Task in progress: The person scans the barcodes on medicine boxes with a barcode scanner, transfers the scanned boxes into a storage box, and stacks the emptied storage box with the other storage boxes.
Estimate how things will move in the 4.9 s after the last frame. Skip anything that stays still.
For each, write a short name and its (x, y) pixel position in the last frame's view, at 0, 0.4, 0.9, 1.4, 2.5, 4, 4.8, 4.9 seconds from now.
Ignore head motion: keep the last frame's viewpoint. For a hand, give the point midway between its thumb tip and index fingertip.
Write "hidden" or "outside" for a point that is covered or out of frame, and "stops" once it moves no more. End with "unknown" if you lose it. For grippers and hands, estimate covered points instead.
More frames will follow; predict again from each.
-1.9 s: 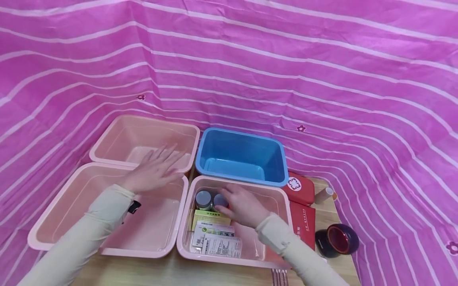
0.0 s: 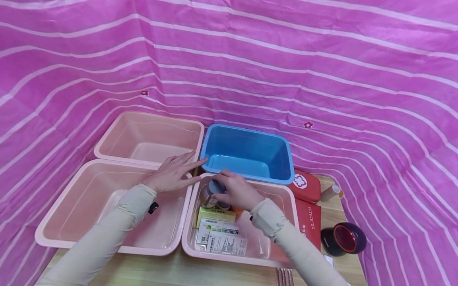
medicine bottle with gray cap: (214, 193) (232, 191) (285, 197) (316, 213) (338, 237) (327, 209) (252, 155) (243, 153)
right hand: (207, 190) (230, 186) (289, 195) (325, 215) (340, 240) (333, 210) (252, 148) (243, 146)

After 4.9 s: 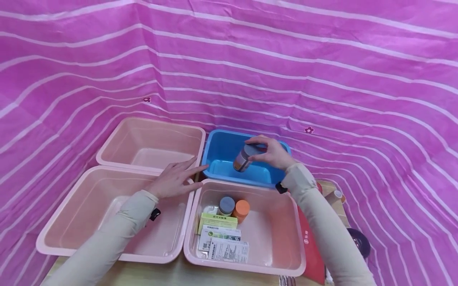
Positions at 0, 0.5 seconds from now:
medicine bottle with gray cap: (245, 158) (229, 152)
right hand: (245, 151) (226, 144)

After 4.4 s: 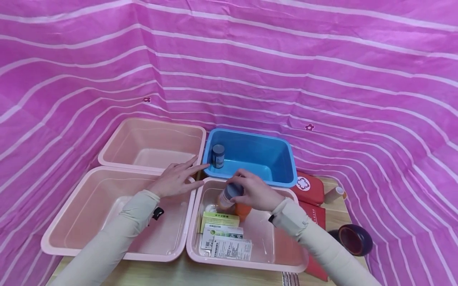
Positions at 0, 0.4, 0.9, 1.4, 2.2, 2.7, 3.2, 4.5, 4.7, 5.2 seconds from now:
medicine bottle with gray cap: (230, 196) (255, 190) (302, 195) (332, 219) (341, 235) (337, 221) (302, 179) (234, 152) (231, 155) (230, 157)
right hand: (225, 195) (250, 186) (303, 192) (337, 219) (346, 235) (344, 221) (307, 176) (229, 147) stops

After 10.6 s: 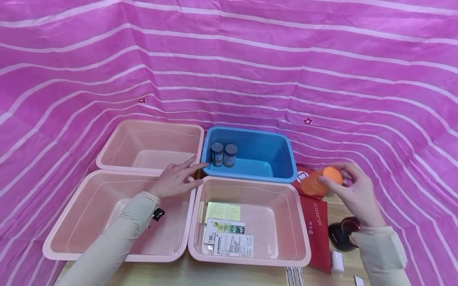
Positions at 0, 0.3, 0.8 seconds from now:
orange medicine bottle: (321, 181) (286, 158) (252, 150)
right hand: (323, 173) (285, 150) (246, 143)

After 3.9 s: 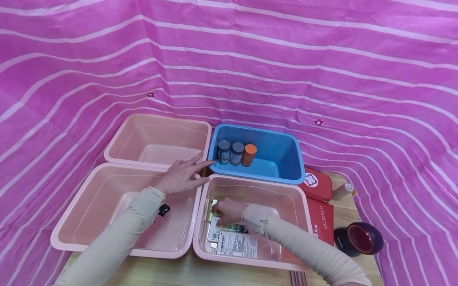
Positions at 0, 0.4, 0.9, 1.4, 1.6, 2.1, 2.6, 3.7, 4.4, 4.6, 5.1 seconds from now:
white and green medicine box: (229, 227) (229, 227) (231, 225) (235, 210) (246, 206) (306, 201) (340, 216) (344, 237) (343, 234) (347, 224) (313, 180)
right hand: (210, 223) (208, 227) (213, 220) (233, 203) (249, 199) (320, 198) (363, 221) (363, 240) (363, 237) (368, 228) (333, 181)

